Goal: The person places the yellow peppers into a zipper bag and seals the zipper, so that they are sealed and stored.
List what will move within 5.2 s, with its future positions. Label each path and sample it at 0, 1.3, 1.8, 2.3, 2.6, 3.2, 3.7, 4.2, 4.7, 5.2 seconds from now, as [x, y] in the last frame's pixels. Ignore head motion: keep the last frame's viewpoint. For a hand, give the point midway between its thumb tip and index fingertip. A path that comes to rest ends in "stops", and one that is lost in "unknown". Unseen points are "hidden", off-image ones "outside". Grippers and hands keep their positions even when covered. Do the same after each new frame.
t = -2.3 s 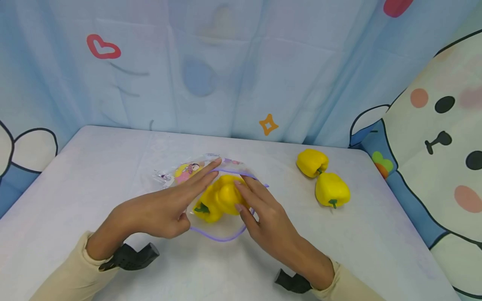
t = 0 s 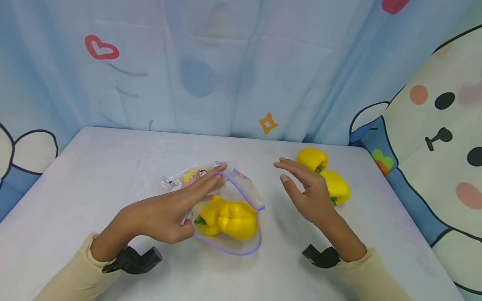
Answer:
clear zipper bag with purple seal: [218, 206] [217, 206] [217, 206] [218, 207] [217, 207] [217, 207] [216, 206] [214, 198] [212, 194] [207, 190]
yellow bell pepper: [335, 187] [335, 187] [329, 186] [322, 188] [309, 186] [291, 185] [275, 195] [247, 218] [227, 223] [224, 219]
right hand: [292, 170] [345, 171] [340, 176] [333, 179] [322, 179] [310, 181] [297, 194] [269, 218] [249, 225] [243, 220]

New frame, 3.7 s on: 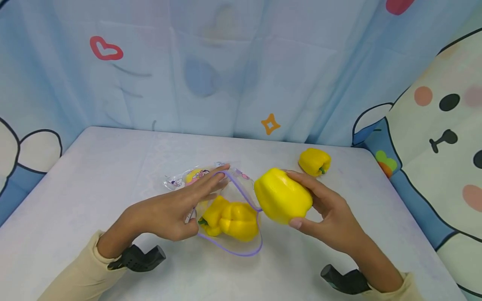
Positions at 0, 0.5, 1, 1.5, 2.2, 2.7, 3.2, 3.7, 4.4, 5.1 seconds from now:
clear zipper bag with purple seal: [219, 207] [217, 199] [215, 195] [210, 191] [203, 185] [197, 182] [198, 184] [199, 184] [197, 180] [195, 178]
yellow bell pepper: [212, 217] [212, 217] [212, 217] [212, 217] [200, 216] [197, 214] hidden hidden hidden hidden
yellow bell pepper: [282, 196] [253, 219] [233, 224] [229, 220] [228, 210] [224, 209] [210, 212] [211, 202] [206, 196] [203, 189]
right hand: [301, 195] [272, 219] [253, 226] [246, 221] [245, 214] [240, 210] [231, 214] [236, 201] [228, 195] [223, 189]

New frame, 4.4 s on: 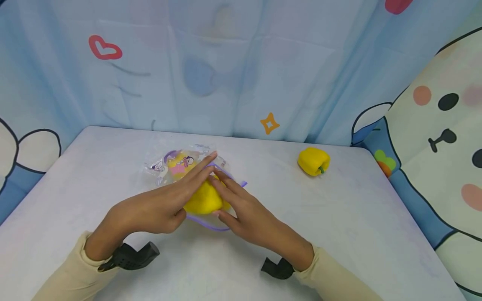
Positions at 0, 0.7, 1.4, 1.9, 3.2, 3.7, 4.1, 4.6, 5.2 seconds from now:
yellow bell pepper: [205, 196] [202, 189] [198, 187] stops
yellow bell pepper: [313, 161] [313, 161] [313, 161] [313, 161] [313, 161] [310, 162] [294, 162] [274, 165] [248, 184]
left hand: [212, 184] [210, 184] [209, 180] [207, 177] [206, 176] stops
right hand: [227, 194] [223, 188] [236, 188] [266, 176] [329, 154] [327, 157] [311, 157] [294, 161] [272, 183]

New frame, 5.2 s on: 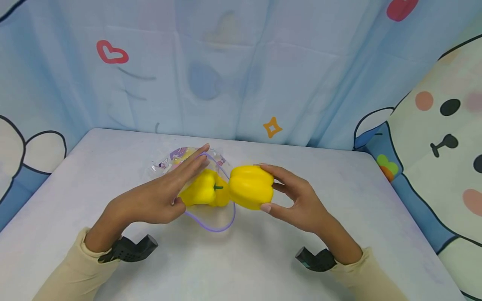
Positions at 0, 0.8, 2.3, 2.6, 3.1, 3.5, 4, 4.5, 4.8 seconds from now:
yellow bell pepper: [222, 195] hidden [215, 180] [214, 179] [213, 179] [216, 185] [217, 185] [217, 184] [219, 181]
yellow bell pepper: [199, 189] [196, 186] [194, 183] [193, 183] [194, 182] [193, 184] [194, 184] [192, 184] [189, 178]
yellow bell pepper: [251, 186] [216, 206] [206, 209] [206, 207] [205, 204] [204, 209] [205, 210] [203, 210] [205, 207]
right hand: [274, 186] [241, 205] [230, 208] [228, 207] [227, 207] [240, 193] [243, 189] [248, 187] [256, 181]

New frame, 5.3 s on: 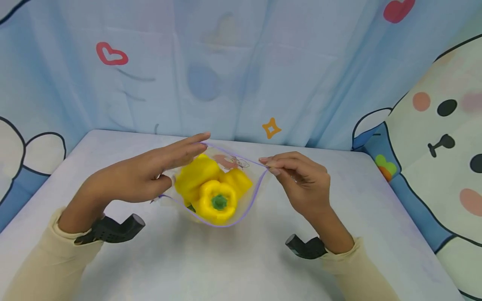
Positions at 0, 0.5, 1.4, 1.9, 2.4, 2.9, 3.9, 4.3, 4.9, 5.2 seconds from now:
clear zipper bag with purple seal: [215, 186] [221, 188] [224, 186] [223, 187] [225, 197] [227, 197] [231, 192] [228, 186] [231, 195] [232, 186]
yellow bell pepper: [190, 203] [200, 205] [207, 211] [212, 215] [205, 229] [215, 228] [219, 223] [211, 214] [209, 224] [210, 212]
yellow bell pepper: [237, 182] [245, 183] [248, 181] [250, 182] [258, 217] [262, 207] [259, 203] [259, 202] [258, 223] [256, 215]
yellow bell pepper: [197, 174] [207, 179] [208, 178] [204, 174] [208, 184] [213, 184] [215, 185] [211, 175] [211, 181] [213, 174]
yellow bell pepper: [218, 201] [230, 200] [229, 197] [225, 193] [235, 204] [242, 201] [248, 193] [238, 193] [244, 195] [243, 188]
left hand: [201, 161] [206, 154] [201, 164] [198, 158] [204, 146] [206, 162] [210, 174] [197, 168] [179, 163] [187, 154]
right hand: [283, 170] [284, 160] [287, 156] [291, 158] [300, 154] [300, 151] [299, 152] [302, 153] [318, 152] [312, 151]

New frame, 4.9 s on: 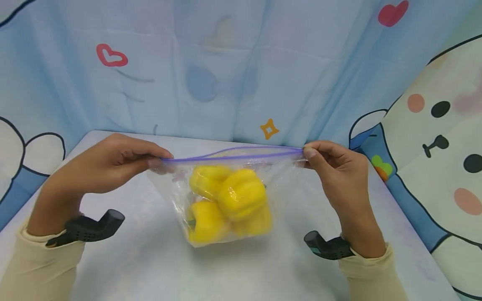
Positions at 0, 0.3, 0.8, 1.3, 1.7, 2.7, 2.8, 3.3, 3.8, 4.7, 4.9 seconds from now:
clear zipper bag with purple seal: [229, 194] [230, 185] [225, 197] [222, 196] [224, 194] [242, 196] [239, 195] [241, 193] [238, 189] [228, 209] [227, 208]
yellow bell pepper: [207, 222] [208, 211] [191, 209] [187, 204] [195, 212] [221, 225] [219, 223] [220, 221] [216, 214] [191, 216] [188, 213]
yellow bell pepper: [255, 222] [253, 214] [240, 223] hidden hidden [267, 230] [265, 230] [267, 226] [264, 219] hidden hidden
yellow bell pepper: [209, 181] [211, 174] [212, 177] [216, 181] [218, 178] [232, 186] [229, 184] [230, 186] [228, 178] [220, 195] [220, 193]
yellow bell pepper: [242, 194] [241, 188] [225, 206] [223, 215] [228, 213] [259, 204] [256, 202] [258, 201] [256, 196] [229, 227] [223, 229]
left hand: [178, 162] [186, 154] [191, 154] [192, 156] [184, 161] [205, 165] [202, 161] [212, 166] [208, 162] [211, 165] [212, 166]
right hand: [314, 152] [308, 151] [298, 155] [278, 205] [289, 188] [305, 159] [304, 159] [302, 155] [307, 154] [310, 141] [281, 147]

